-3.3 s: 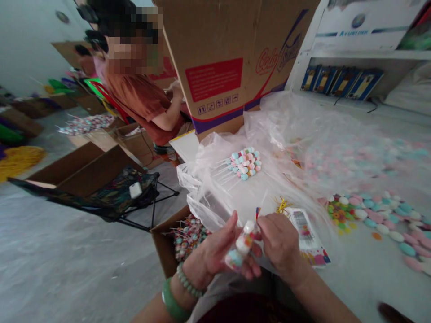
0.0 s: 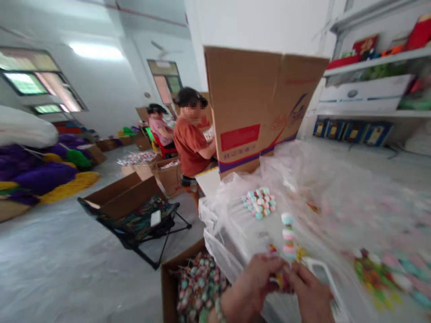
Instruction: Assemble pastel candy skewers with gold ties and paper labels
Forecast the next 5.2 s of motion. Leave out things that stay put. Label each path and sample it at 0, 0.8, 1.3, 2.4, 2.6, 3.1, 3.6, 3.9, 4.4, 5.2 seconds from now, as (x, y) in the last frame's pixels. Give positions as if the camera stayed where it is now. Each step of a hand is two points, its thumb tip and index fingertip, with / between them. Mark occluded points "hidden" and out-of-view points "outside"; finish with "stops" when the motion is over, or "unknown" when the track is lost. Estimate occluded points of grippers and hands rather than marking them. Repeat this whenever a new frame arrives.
pastel marshmallow skewer: hidden (296, 241) (285, 263) (279, 268) (280, 264) (276, 266) (277, 271) (276, 273) (280, 267) (284, 269)
clear printed candy wrapper: (276, 266) (270, 250) (258, 240) (267, 236) (266, 239) (263, 242) (266, 246) (266, 245) (265, 245) (276, 244)
left hand: (287, 259)/(286, 268) (267, 238)/(268, 241) (253, 231)/(254, 231) (278, 248)/(284, 255) (278, 251)/(279, 249) (270, 239)/(272, 242) (273, 243)/(276, 249) (270, 242)/(276, 248) (268, 241)/(276, 249) (277, 242)/(283, 246)

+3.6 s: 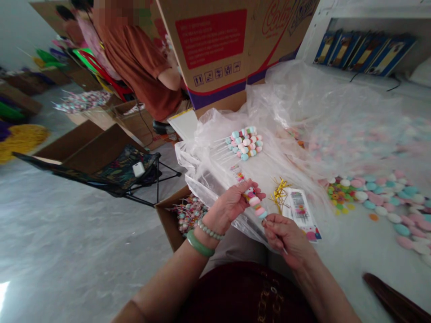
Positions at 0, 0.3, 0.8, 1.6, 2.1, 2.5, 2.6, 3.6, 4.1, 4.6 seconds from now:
pastel marshmallow skewer: (255, 203) (254, 204) (258, 199) (262, 201) (261, 199) (261, 197) (261, 196) (259, 194) (254, 192) (256, 192)
clear printed candy wrapper: (244, 185) (244, 185) (242, 185) (252, 183) (252, 187) (251, 183) (255, 183) (252, 184) stops
left hand: (252, 182)/(255, 186) (250, 181)/(255, 185) (248, 180)/(255, 186) (257, 180)/(262, 183) (261, 184)/(266, 190) (266, 189)/(267, 197) (267, 191)/(271, 199) (259, 182)/(264, 187) (257, 182)/(259, 185) (255, 183)/(261, 184)
right hand: (265, 223)/(266, 227) (265, 228)/(263, 227) (270, 218)/(272, 222) (269, 221)/(271, 226) (268, 217)/(270, 224) (270, 216)/(271, 225) (268, 213)/(271, 223) (270, 215)/(273, 223) (265, 221)/(265, 228) (269, 216)/(268, 224)

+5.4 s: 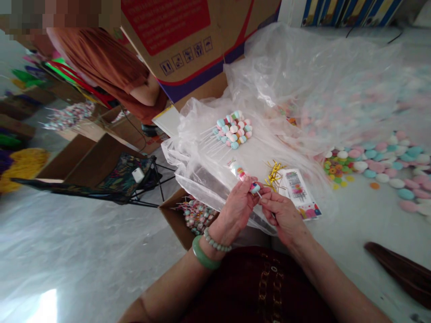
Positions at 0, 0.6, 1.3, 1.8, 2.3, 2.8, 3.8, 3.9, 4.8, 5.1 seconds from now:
pastel marshmallow skewer: (249, 183) (241, 186) (240, 186) (245, 186) (243, 185) (241, 184) (246, 181) (246, 183) (251, 176) (251, 176)
clear printed candy wrapper: (243, 177) (237, 184) (236, 183) (240, 180) (239, 180) (238, 179) (242, 176) (242, 177) (246, 168) (249, 167)
left hand: (251, 176)/(257, 181) (230, 168)/(232, 171) (230, 166)/(233, 169) (240, 169)/(246, 174) (236, 164)/(243, 167) (228, 163)/(235, 165) (240, 167)/(244, 169) (240, 167)/(243, 169) (256, 177)/(254, 170) (257, 176)/(255, 174)
right hand: (260, 199)/(263, 206) (264, 204)/(262, 211) (261, 206)/(262, 214) (259, 205)/(259, 212) (254, 208)/(254, 214) (253, 207)/(253, 215) (258, 205)/(256, 211) (257, 208)/(254, 213) (265, 201)/(265, 211) (262, 201)/(261, 211)

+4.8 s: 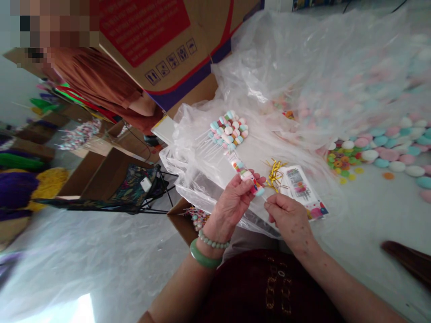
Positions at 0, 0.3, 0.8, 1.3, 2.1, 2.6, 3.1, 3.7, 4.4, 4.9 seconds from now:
pastel marshmallow skewer: (249, 179) (249, 179) (254, 180) (254, 183) (261, 173) (249, 182) (251, 184) (255, 187) (264, 184) (273, 189)
clear printed candy wrapper: (242, 171) (245, 170) (248, 172) (251, 179) (259, 171) (244, 178) (246, 179) (248, 178) (261, 173) (272, 176)
left hand: (253, 180)/(252, 173) (255, 179)/(253, 176) (259, 192)/(267, 183) (258, 179)/(272, 191) (263, 181)/(275, 188) (244, 170)/(242, 169) (256, 177)/(252, 178) (261, 180)/(259, 186) (275, 199)/(272, 183) (281, 204)/(281, 190)
right hand: (266, 204)/(267, 214) (264, 205)/(263, 215) (266, 203)/(265, 210) (266, 207)/(266, 215) (271, 199)/(270, 208) (269, 206)/(268, 209) (266, 205)/(267, 212) (264, 204)/(269, 214) (278, 200)/(274, 196) (281, 207)/(276, 213)

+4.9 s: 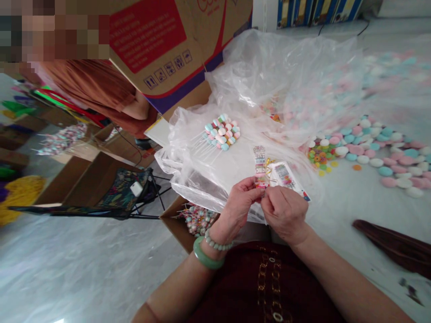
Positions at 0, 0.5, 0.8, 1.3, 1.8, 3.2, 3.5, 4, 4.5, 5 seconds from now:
pastel marshmallow skewer: (261, 179) (248, 172) (246, 177) (248, 172) (245, 178) (243, 181) (247, 178) (244, 179) (250, 175) (250, 176)
clear printed candy wrapper: (261, 169) (244, 165) (243, 174) (246, 171) (241, 174) (240, 177) (243, 174) (239, 176) (246, 171) (247, 172)
left hand: (268, 192)/(268, 181) (255, 180)/(254, 173) (247, 172)/(251, 171) (254, 174)/(261, 179) (242, 168)/(246, 170) (233, 166)/(241, 170) (240, 166)/(249, 171) (242, 167)/(243, 169) (254, 173)/(252, 169) (258, 181)/(252, 169)
right hand: (268, 195)/(265, 200) (259, 191)/(257, 198) (261, 192)/(262, 201) (264, 190)/(261, 195) (259, 197)/(257, 203) (260, 199)/(250, 194) (264, 193)/(255, 188) (263, 194)/(256, 189) (267, 192)/(261, 189) (266, 190)/(262, 189)

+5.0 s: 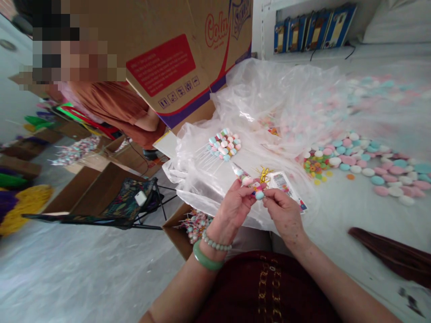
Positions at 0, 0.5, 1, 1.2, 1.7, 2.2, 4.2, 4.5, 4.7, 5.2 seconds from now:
pastel marshmallow skewer: (250, 184) (246, 187) (253, 184) (249, 185) (246, 185) (248, 182) hidden (254, 188) (254, 184) (235, 178)
clear printed candy wrapper: (246, 180) (242, 184) (250, 180) (245, 182) (244, 183) (246, 179) hidden (255, 186) (255, 182) (236, 176)
left hand: (256, 189)/(251, 178) (241, 178)/(243, 178) (255, 182)/(258, 181) (251, 179)/(254, 180) (241, 176)/(248, 178) (252, 180)/(254, 184) unknown
right hand: (264, 198)/(261, 197) (262, 200)/(259, 201) (266, 198)/(264, 196) (263, 201)/(263, 206) (260, 202)/(253, 200) (259, 199)/(254, 195) unknown

